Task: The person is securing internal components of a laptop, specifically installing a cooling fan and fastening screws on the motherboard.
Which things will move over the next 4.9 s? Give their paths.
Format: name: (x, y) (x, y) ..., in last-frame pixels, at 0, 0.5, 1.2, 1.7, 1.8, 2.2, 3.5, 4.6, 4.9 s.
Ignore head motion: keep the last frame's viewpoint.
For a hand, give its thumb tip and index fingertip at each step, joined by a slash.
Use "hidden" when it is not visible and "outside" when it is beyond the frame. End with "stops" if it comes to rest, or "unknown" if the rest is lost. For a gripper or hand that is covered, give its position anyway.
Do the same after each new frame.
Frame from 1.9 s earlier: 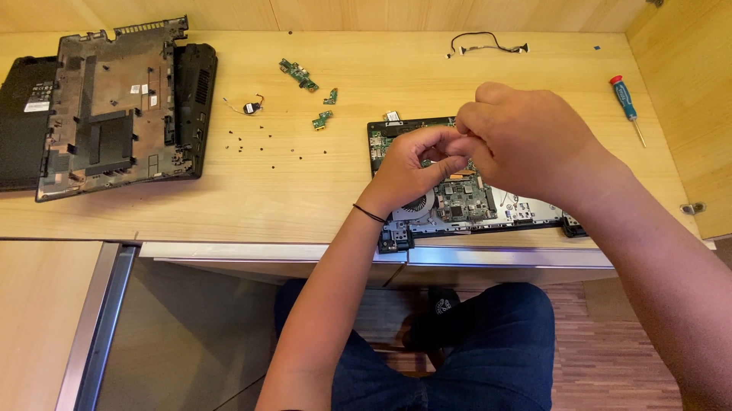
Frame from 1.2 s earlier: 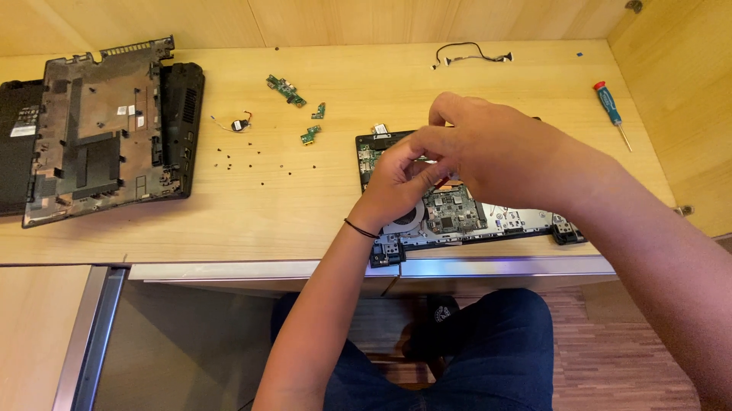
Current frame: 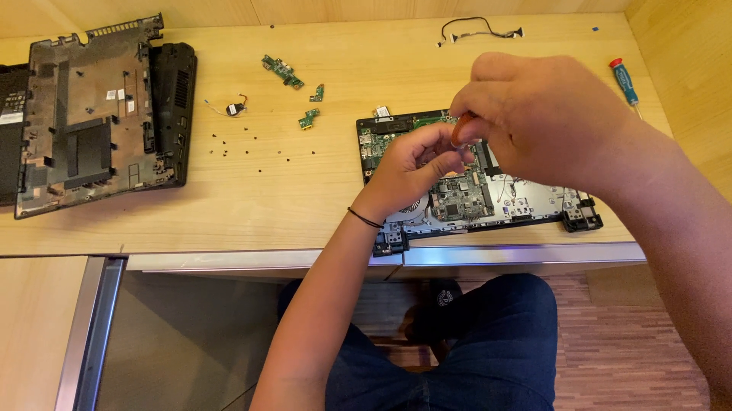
red-handled screwdriver: (460, 134) (454, 138) (451, 135) (463, 136) (461, 136) (461, 136) hidden (513, 133) (507, 134)
right hand: (473, 127)/(463, 126) (452, 111)/(489, 108) (467, 128)/(455, 128) (474, 118)/(463, 120) (478, 117)/(462, 119) (473, 119)/(463, 123) (452, 128)/(498, 127) (510, 133)/(515, 122) (508, 135)/(508, 125)

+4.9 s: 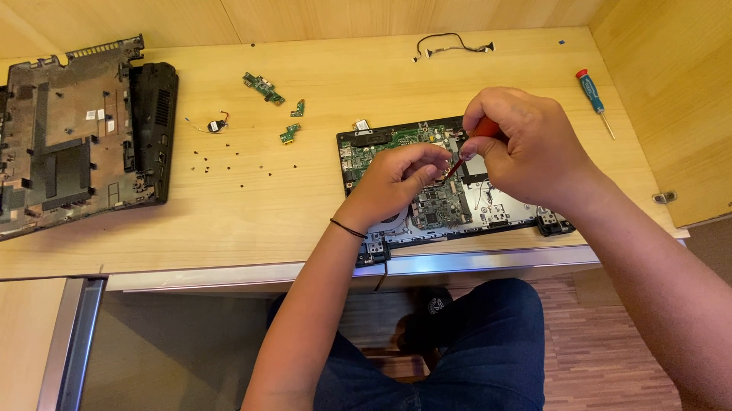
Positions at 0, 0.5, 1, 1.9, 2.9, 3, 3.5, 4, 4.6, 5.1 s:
red-handled screwdriver: (474, 143) (473, 159) (468, 139) (461, 141) (465, 129) (460, 130) (454, 144) (456, 152) (467, 146) (462, 152)
left hand: (432, 169)/(448, 157) (432, 168)/(446, 156) (441, 173)/(453, 159) (469, 161)/(466, 158) (464, 168)/(469, 141) (463, 164)/(468, 154) (464, 168)/(466, 157) (459, 166)/(472, 141) (460, 167)/(470, 146) (461, 167)/(455, 168)
right hand: (476, 144)/(474, 134) (488, 153)/(469, 165) (448, 131)/(491, 123) (503, 140)/(465, 146) (447, 134)/(491, 127) (442, 145)/(479, 132) (462, 148)/(441, 132) (494, 141)/(453, 150) (491, 132)/(466, 137) (488, 152)/(466, 155)

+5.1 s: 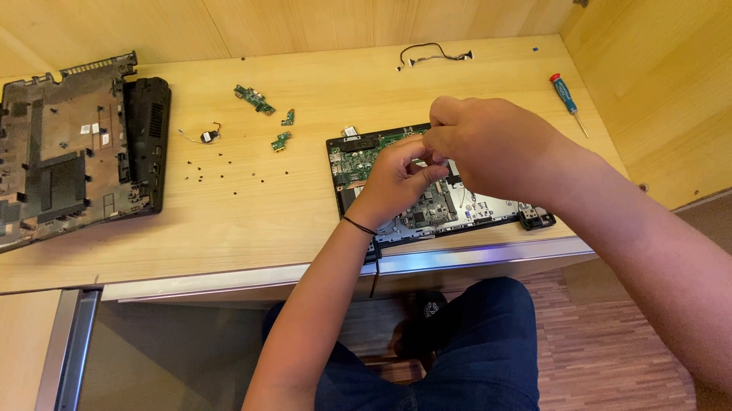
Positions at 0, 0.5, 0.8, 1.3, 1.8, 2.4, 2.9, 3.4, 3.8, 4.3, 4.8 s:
red-handled screwdriver: (446, 154) (443, 158) (563, 123) (550, 151) (547, 152) (564, 165) (570, 164) (586, 166) (596, 173) (591, 172) (608, 196)
tiny black screw: (262, 180) (262, 180) (262, 180) (262, 180) (262, 180) (262, 180) hidden hidden hidden (253, 184) (289, 216)
left hand: (446, 168)/(440, 169) (446, 168)/(449, 161) (335, 129)/(338, 104) (290, 265)/(299, 253) (345, 276)/(346, 245) (381, 280)/(376, 237) (266, 204)/(266, 191) (278, 178)/(291, 184) (266, 168)/(271, 159) (262, 182)/(264, 187) (267, 203)/(271, 207)
right hand: (470, 154)/(450, 157) (471, 156)/(456, 156) (595, 116)/(593, 109) (562, 174)/(551, 156) (553, 180)/(546, 168) (576, 189)/(579, 164) (580, 184)/(587, 168) (593, 187)/(605, 171) (605, 197)/(618, 181) (603, 196)/(614, 179) (628, 219)/(631, 208)

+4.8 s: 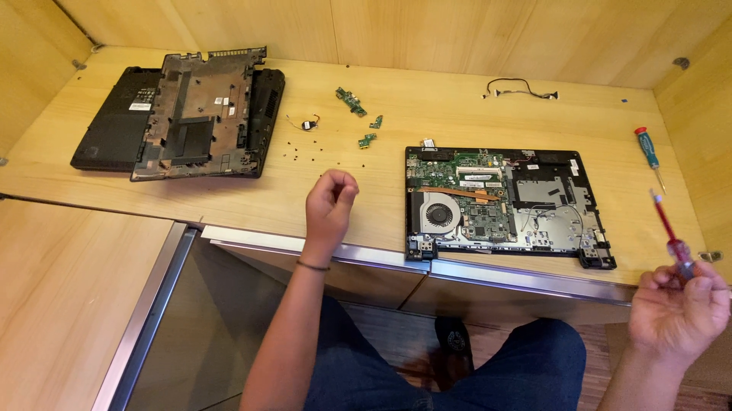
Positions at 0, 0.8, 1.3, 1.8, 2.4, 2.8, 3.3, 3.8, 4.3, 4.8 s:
red-handled screwdriver: (678, 251) (538, 322) (525, 312) (531, 253) (544, 256) (506, 248) (478, 236) (486, 242) (486, 247) (505, 214)
tiny black screw: (365, 201) (445, 291) (448, 258) (450, 231) (432, 223) (422, 218) (410, 212) (415, 221) (419, 220) hidden
left hand: (354, 184)/(354, 189) (446, 287)/(440, 288) (443, 258)/(434, 270) (438, 227)/(438, 230) (414, 208)/(409, 203) (406, 208)/(404, 202) (406, 204)/(405, 210) (411, 211)/(412, 217) (413, 213)/(415, 218) (430, 231)/(431, 231)
right hand: (696, 278)/(702, 269) (581, 357)/(583, 321) (543, 343)/(560, 318) (568, 267)/(563, 250) (583, 265)/(578, 257) (536, 262)/(551, 249) (508, 251)/(522, 240) (515, 256)/(531, 243) (504, 264)/(527, 253) (521, 210)/(537, 192)

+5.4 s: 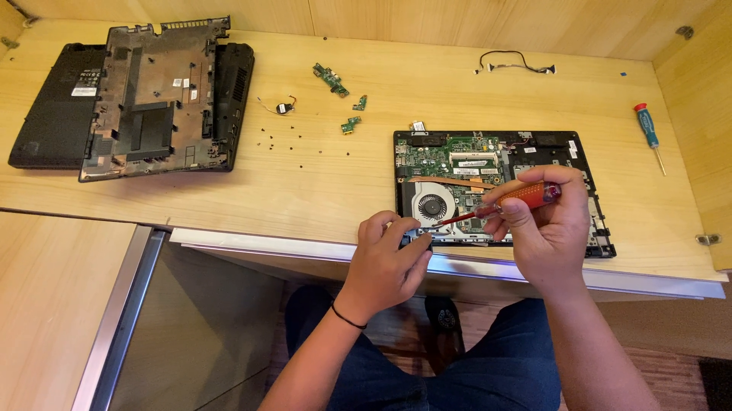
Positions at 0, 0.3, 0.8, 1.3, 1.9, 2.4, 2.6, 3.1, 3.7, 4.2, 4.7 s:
red-handled screwdriver: (498, 207) (494, 207) (489, 211) (472, 208) (427, 201) (427, 188) (420, 199) (436, 182) (429, 202) stops
left hand: (426, 251)/(432, 240) (427, 257)/(432, 243) (422, 257)/(427, 238) (412, 256)/(425, 241) (404, 249)/(413, 245) (434, 206)/(426, 189) (420, 203)/(427, 205) (425, 205)/(436, 188) (448, 211)/(433, 202) (443, 211)/(437, 175) (438, 216)/(434, 185)
right hand: (512, 201)/(526, 180) (508, 200)/(521, 180) (499, 204)/(513, 185) (479, 201)/(491, 181) (413, 201)/(411, 175) (419, 194)/(449, 175) (474, 190)/(406, 181) (454, 180)/(465, 182) (460, 196)/(439, 204) (468, 190)/(421, 196) (402, 187)/(462, 197)

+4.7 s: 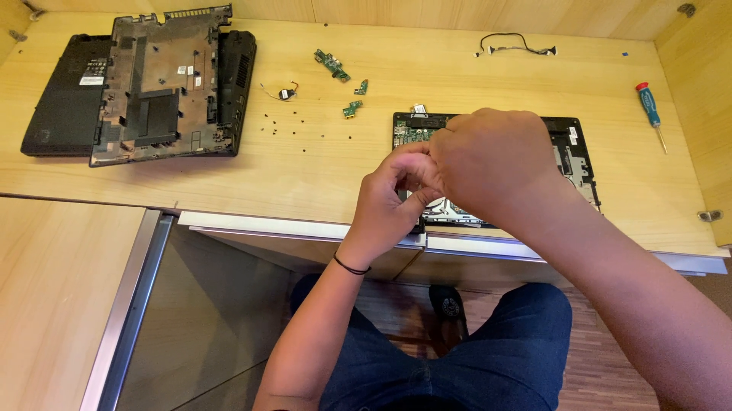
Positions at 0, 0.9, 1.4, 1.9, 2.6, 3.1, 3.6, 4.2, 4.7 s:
red-handled screwdriver: (426, 176) (428, 179) (606, 206) (645, 260) (657, 253) (654, 257) (643, 256) (607, 268) (561, 286)
left hand: (437, 190)/(433, 159) (438, 191)/(428, 150) (430, 226)/(431, 212) (434, 211)/(432, 209) (362, 162)/(364, 142) (287, 132)/(293, 126) (286, 133)/(296, 139) (393, 224)/(399, 231) (452, 241)/(453, 248)
right hand: (402, 163)/(461, 172) (451, 168)/(447, 159) (642, 214)/(623, 217) (671, 271)/(647, 261) (672, 280)/(673, 257) (671, 286)/(669, 267) (661, 287)/(663, 267) (659, 286)/(644, 262) (596, 317)/(625, 291)

